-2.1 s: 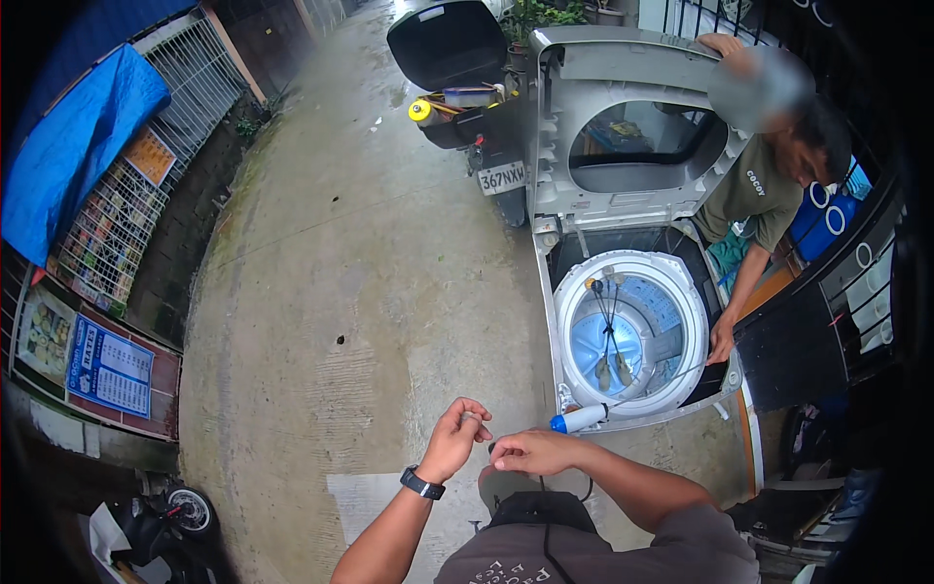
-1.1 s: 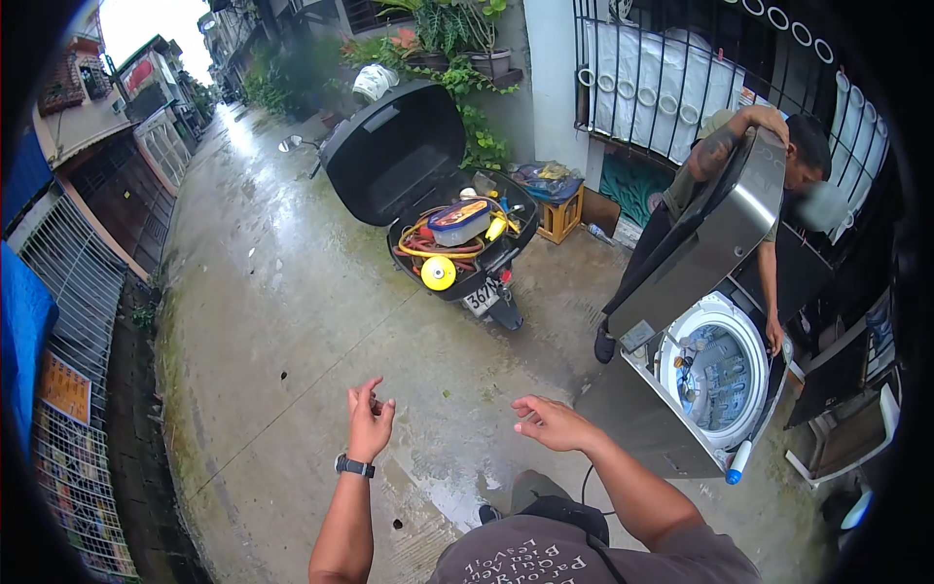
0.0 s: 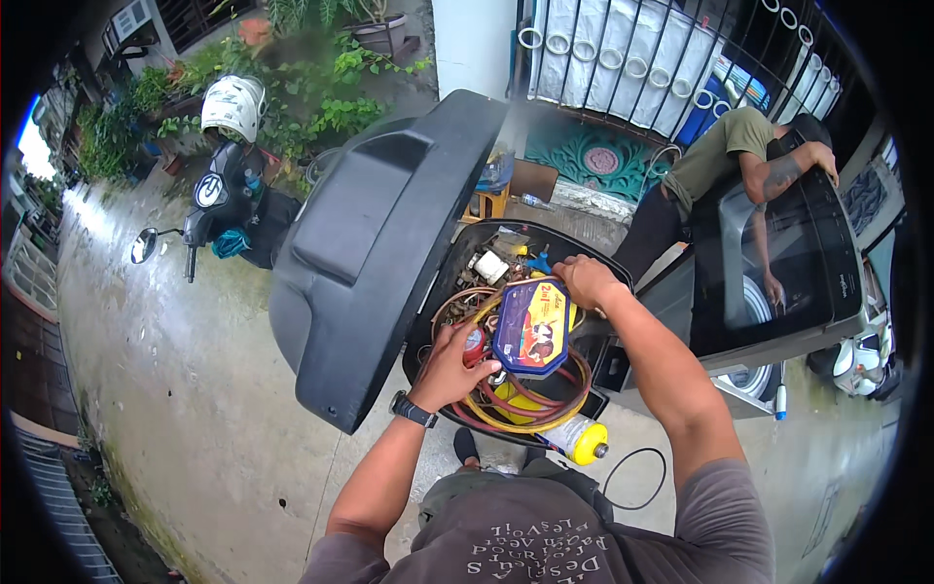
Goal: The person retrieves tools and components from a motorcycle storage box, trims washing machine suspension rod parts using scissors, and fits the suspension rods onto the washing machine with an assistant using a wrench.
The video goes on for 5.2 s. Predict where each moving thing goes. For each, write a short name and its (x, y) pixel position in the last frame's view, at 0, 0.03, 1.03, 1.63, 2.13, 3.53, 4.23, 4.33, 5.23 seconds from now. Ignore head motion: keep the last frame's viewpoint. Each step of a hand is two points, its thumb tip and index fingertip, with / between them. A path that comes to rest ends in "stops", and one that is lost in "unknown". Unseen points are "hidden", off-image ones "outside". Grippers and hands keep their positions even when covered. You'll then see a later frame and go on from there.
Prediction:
plastic tub with blue lid: (531, 326) (531, 326) (537, 275) (561, 252) stops
bundle of red and yellow hoses: (521, 372) (521, 372) (531, 320) (551, 304) (534, 321) (574, 286) (575, 283) (570, 286) (558, 294)
coil of copper tubing: (467, 318) (467, 318) (467, 318) (467, 318) (470, 368) (507, 328) (507, 329) (503, 334) (499, 342)
left hand: (492, 358)/(475, 327) (487, 357)/(468, 326) (464, 278)/(476, 284) (491, 243)/(496, 257) (488, 267)/(487, 275) (446, 361)/(449, 334) (431, 338)/(439, 332) (449, 340)/(451, 334) (447, 323)/(451, 320)
right hand: (567, 281)/(560, 273) (564, 284)/(558, 270) (540, 267)/(553, 256) (498, 389)/(486, 379) (474, 375)/(456, 354) (527, 322)/(507, 310) (536, 355)/(510, 348) (535, 358)/(504, 351) (519, 351)/(506, 343)

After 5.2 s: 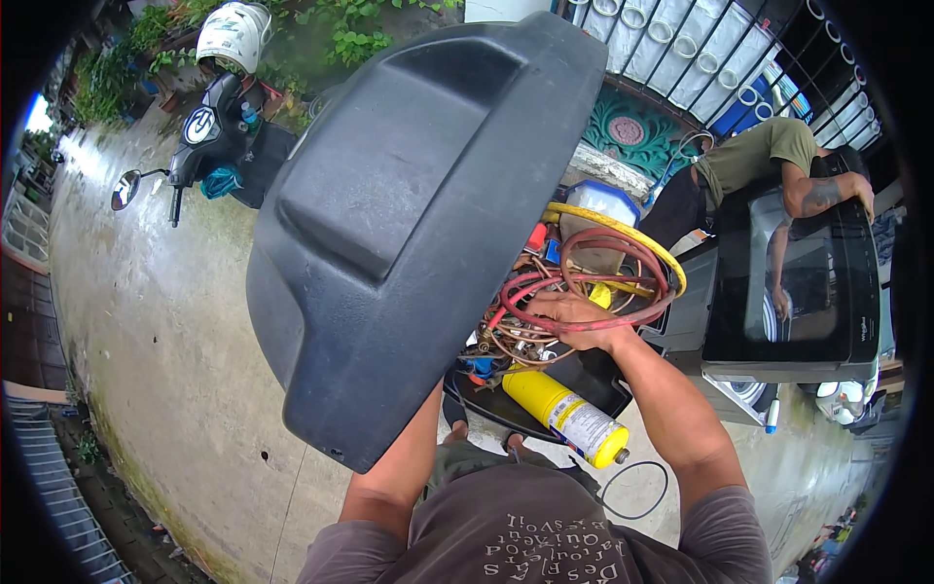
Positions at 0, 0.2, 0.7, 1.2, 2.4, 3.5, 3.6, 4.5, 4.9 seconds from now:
silver adjustable wrench: hidden hidden hidden hidden hidden (485, 334) (469, 345) (623, 342) (761, 507)
bundle of red and yellow hoses: (595, 273) (604, 283) (596, 298) (602, 287) (612, 262) (605, 256) stops
coil of copper tubing: (525, 317) (534, 306) (527, 309) (528, 306) (516, 288) (505, 313) stops
left hand: (465, 285)/(469, 282) (465, 289)/(465, 283) (467, 296)/(456, 287) (470, 287)/(463, 289) (470, 317)/(476, 314) (458, 337)/(467, 336) (457, 321)/(466, 322) (489, 326)/(486, 332) (717, 503)/(703, 497)
right hand: (546, 329)/(532, 319) (554, 333)/(541, 326) (556, 342)/(545, 332) (556, 339)/(545, 331) (528, 332)/(512, 307) (501, 371)/(486, 344) (499, 368)/(488, 341) (639, 374)/(639, 365) (755, 512)/(755, 499)

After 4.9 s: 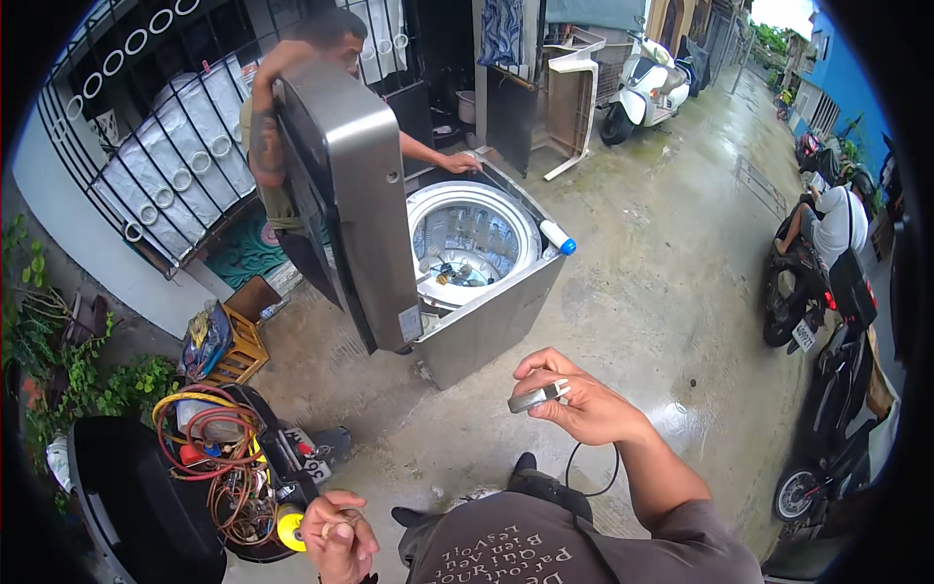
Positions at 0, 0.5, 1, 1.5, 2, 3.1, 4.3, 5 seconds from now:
silver adjustable wrench: (537, 396) (687, 255) (640, 163) (577, 141) (515, 149) (439, 147) (433, 158) (423, 157)
suspension rod with white and blue damper: (531, 212) (531, 212) (531, 212) (531, 212) (531, 212) (531, 212) (508, 199) (506, 201)
small round white plastic cap: hidden (574, 293) (574, 199) (570, 149) hidden (444, 139) (437, 151) (427, 152)
left hand: (341, 525)/(341, 524) (559, 297)/(558, 299) (587, 177)/(589, 178) (556, 164)/(558, 163) (512, 151)/(510, 148) (470, 163)/(471, 164) (462, 161)/(461, 162) (462, 163)/(459, 165)
right hand: (527, 417)/(513, 401) (681, 261)/(668, 257) (655, 169)/(641, 160) (592, 149)/(565, 125) (522, 152)/(518, 152) (441, 149)/(441, 154) (437, 161)/(436, 165) (429, 161)/(426, 164)

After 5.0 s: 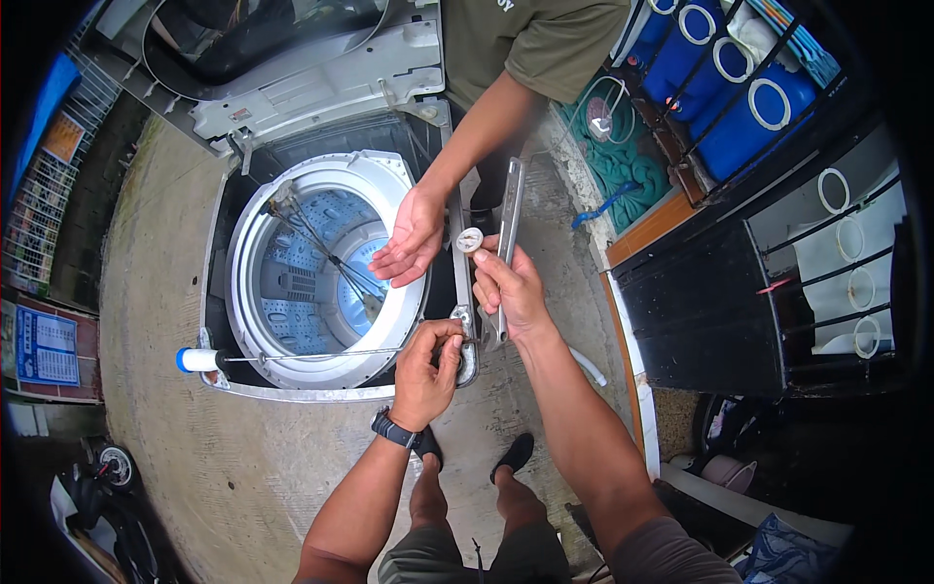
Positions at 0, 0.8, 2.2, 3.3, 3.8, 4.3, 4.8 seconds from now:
silver adjustable wrench: (505, 251) (513, 311) (496, 316) stops
small round white plastic cap: (470, 239) (427, 213) stops
left hand: (459, 339)/(457, 331) (457, 338)/(455, 334) (463, 346)/(474, 331) (477, 338)/(476, 328) (466, 347)/(473, 329) (461, 343)/(457, 341) (459, 345)/(461, 339)
right hand: (479, 257)/(478, 251) (489, 313)/(489, 313) (480, 322)/(492, 328) (482, 320)/(496, 324) (476, 321)/(490, 323) (477, 322)/(492, 328) (473, 327)/(483, 326)

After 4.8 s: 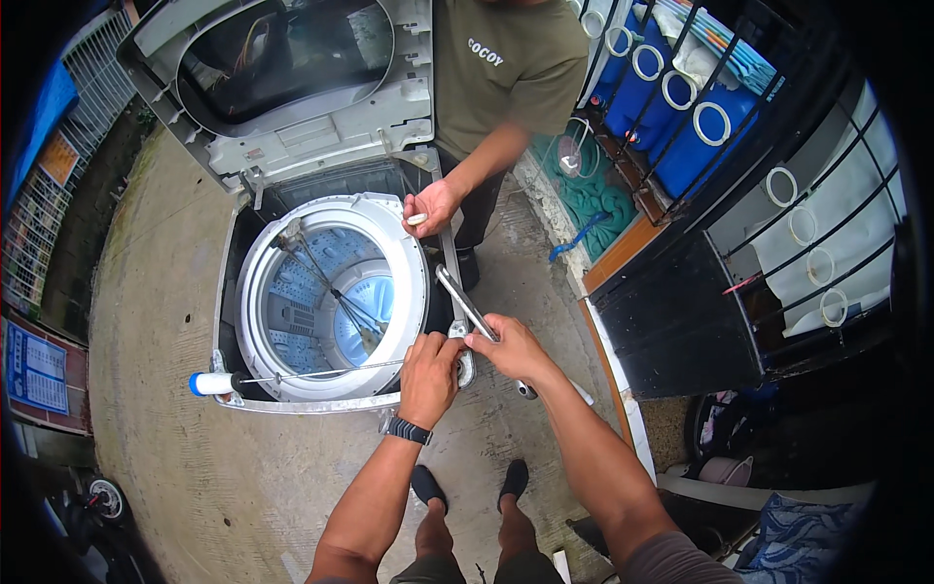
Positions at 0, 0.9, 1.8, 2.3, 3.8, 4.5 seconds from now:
silver adjustable wrench: (483, 328) hidden (501, 371) (501, 364) (496, 317) (500, 325)

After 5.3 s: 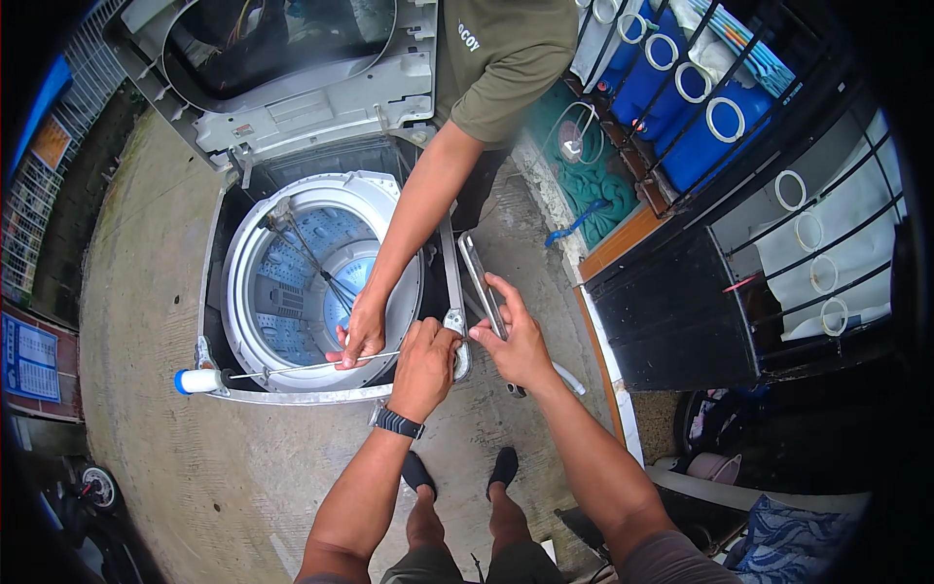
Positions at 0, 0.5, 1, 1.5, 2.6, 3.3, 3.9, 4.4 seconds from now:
silver adjustable wrench: (490, 311) (488, 310) (485, 312) (499, 358) (514, 340) (463, 320) (496, 338) (487, 330)
right hand: (475, 332)/(490, 277) (474, 331)/(487, 276) (471, 334)/(480, 277) (503, 382)/(510, 334) (492, 357)/(511, 326) (469, 324)/(483, 322) (483, 349)/(487, 342) (480, 338)/(490, 334)

